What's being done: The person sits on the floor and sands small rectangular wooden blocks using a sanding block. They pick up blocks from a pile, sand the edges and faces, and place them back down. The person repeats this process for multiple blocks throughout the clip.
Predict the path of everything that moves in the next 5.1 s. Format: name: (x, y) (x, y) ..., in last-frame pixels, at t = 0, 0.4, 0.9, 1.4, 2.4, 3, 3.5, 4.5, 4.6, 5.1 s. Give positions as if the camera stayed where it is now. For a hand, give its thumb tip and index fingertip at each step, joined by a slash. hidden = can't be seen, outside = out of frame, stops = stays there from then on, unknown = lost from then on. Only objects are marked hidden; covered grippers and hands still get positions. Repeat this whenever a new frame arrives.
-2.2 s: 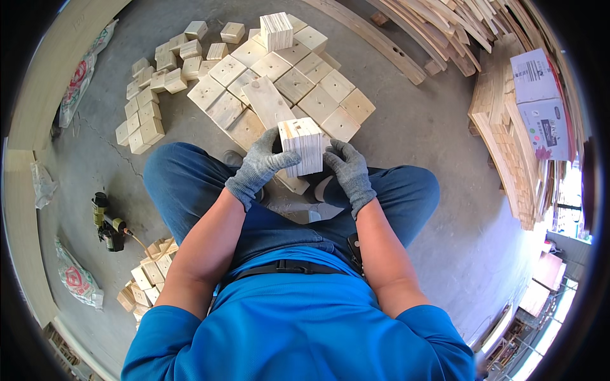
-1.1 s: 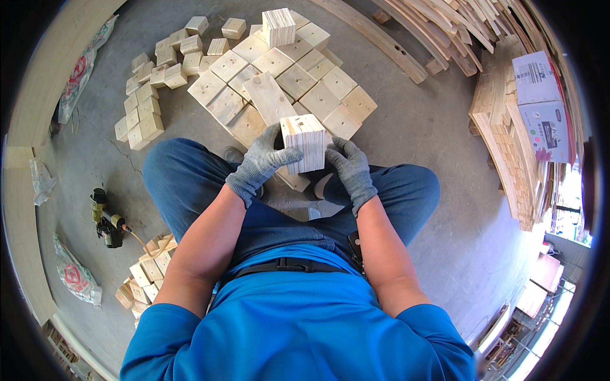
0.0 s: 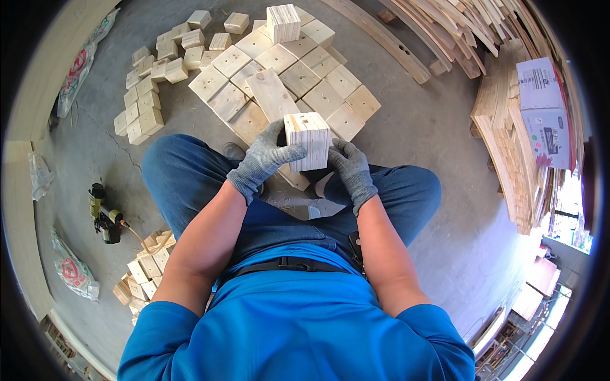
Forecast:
striped wooden block: (307, 141) (307, 142) (307, 142) (308, 142) (267, 134) (291, 137) (318, 151) (394, 59) (393, 56) (346, 48)
left hand: (306, 153)/(293, 121) (305, 154)/(294, 121) (306, 153)/(294, 122) (306, 154)/(294, 121) (247, 133)/(254, 123) (251, 135)/(273, 116) (309, 179)/(282, 126) (286, 98)/(277, 68) (298, 98)/(294, 65) (298, 104)/(295, 67)

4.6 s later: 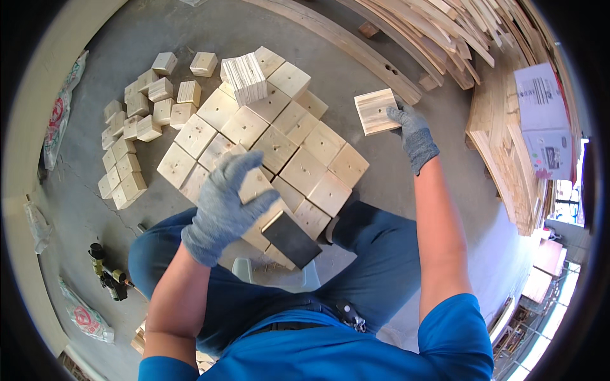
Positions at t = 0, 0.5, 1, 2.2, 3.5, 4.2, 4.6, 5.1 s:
striped wooden block: (377, 111) (321, 97) (312, 101) stops
dark sanding block: (291, 239) (291, 239) (291, 239) (291, 239) (277, 231) (308, 204) (317, 194) (315, 197)
left hand: (267, 196)/(256, 157) (267, 213)/(257, 166) (265, 218)/(257, 169) (271, 220)/(264, 174) (221, 191)/(215, 176) (233, 199)/(223, 181) (232, 183)/(204, 149) (238, 109)/(218, 59)
right hand: (387, 107)/(385, 102) (332, 97)/(327, 92) (325, 92)/(319, 95) (328, 82)/(332, 99) (273, 246)/(285, 200) (299, 212)/(321, 176) (307, 205)/(328, 174) (302, 212)/(325, 179)

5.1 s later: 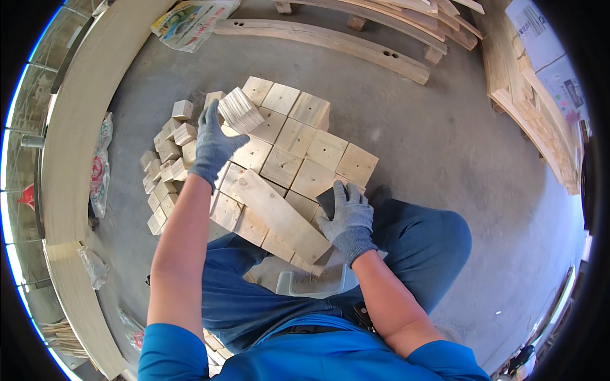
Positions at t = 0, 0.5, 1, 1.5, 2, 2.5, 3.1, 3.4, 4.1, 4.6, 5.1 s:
striped wooden block: (240, 111) (238, 114) (260, 209) (282, 224) (287, 214) stops
dark sanding block: (331, 202) (330, 202) (331, 214) (330, 215) (313, 232) (262, 277) (261, 249) (279, 237) (288, 269) (255, 240) (263, 267)
left hand: (244, 138)/(213, 100) (238, 128)/(216, 96) (272, 231)/(234, 197) (294, 241)/(261, 205) (296, 241)/(256, 201) (303, 234)/(271, 198) stops
right hand: (322, 218)/(340, 183) (324, 216)/(338, 183) (325, 219)/(342, 179) (334, 214)/(349, 177) (324, 221)/(338, 183) (303, 259)/(295, 229) (298, 229)/(293, 195) (315, 216)/(317, 178) (332, 247)/(331, 208) (292, 220)/(284, 189) (306, 245)/(296, 216)

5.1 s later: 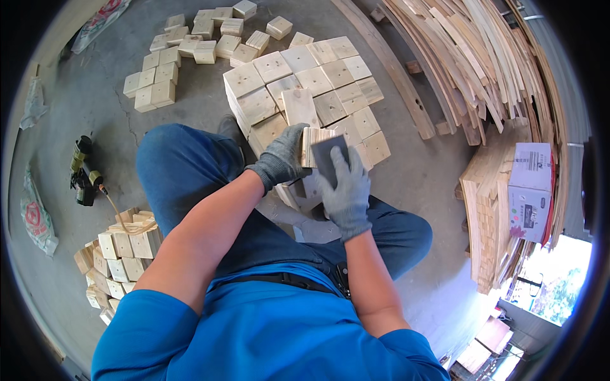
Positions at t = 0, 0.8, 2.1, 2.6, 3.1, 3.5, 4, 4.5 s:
dark sanding block: (331, 159) (316, 157) (335, 127) (330, 181) (321, 122) (321, 174) (320, 135) (327, 152)
right hand: (322, 177)/(337, 147) (308, 179)/(319, 147) (326, 146)/(340, 119) (322, 201)/(333, 171) (314, 143)/(327, 113) (315, 196)/(324, 166) (313, 153)/(325, 123) (319, 173)/(330, 142)

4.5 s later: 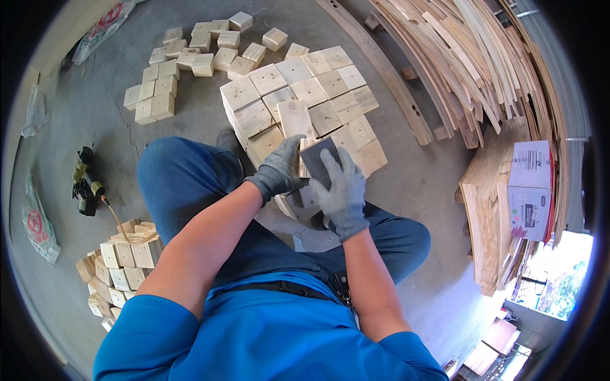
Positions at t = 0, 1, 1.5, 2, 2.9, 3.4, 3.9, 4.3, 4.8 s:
dark sanding block: (322, 162) (331, 137) (352, 135) (348, 136) (352, 156) (349, 149) (341, 152) (340, 153) (336, 164)
left hand: (309, 179)/(301, 138) (309, 180)/(303, 138) (311, 181)/(304, 140) (308, 182)/(302, 140) (305, 183)/(295, 130) (300, 183)/(295, 135) (297, 181)/(293, 134) stops
right hand: (315, 183)/(325, 152) (326, 157)/(337, 128) (353, 154)/(355, 124) (347, 156)/(348, 129) (344, 175)/(359, 151) (344, 162)/(353, 141) (339, 163)/(344, 146) (335, 167)/(345, 150) (331, 179)/(343, 160)

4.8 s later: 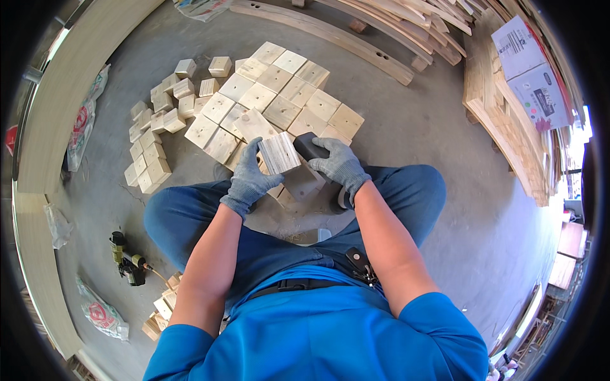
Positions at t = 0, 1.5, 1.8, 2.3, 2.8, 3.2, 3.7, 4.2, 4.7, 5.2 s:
striped wooden block: (279, 153) (288, 154) (289, 155) (292, 155) (293, 153) (294, 152) (290, 154) (293, 151) (289, 157) (289, 159)
dark sanding block: (311, 148) (323, 163) (304, 146) (314, 160) (299, 121) (302, 164) (278, 129) (299, 175) (284, 138) (284, 149)
left hand: (281, 178)/(257, 139) (295, 181)/(267, 137) (292, 180)/(272, 143) (295, 179)/(273, 143) (294, 178)/(273, 142) (298, 177)/(280, 143) (297, 176)/(272, 139) stops
right hand: (312, 164)/(317, 141) (320, 185)/(330, 155) (306, 166)/(306, 136) (310, 180)/(317, 147) (298, 139)/(302, 111) (307, 185)/(300, 156) (282, 149)/(278, 121) (305, 197)/(297, 167) (287, 158)/(283, 129) (291, 170)/(283, 140)

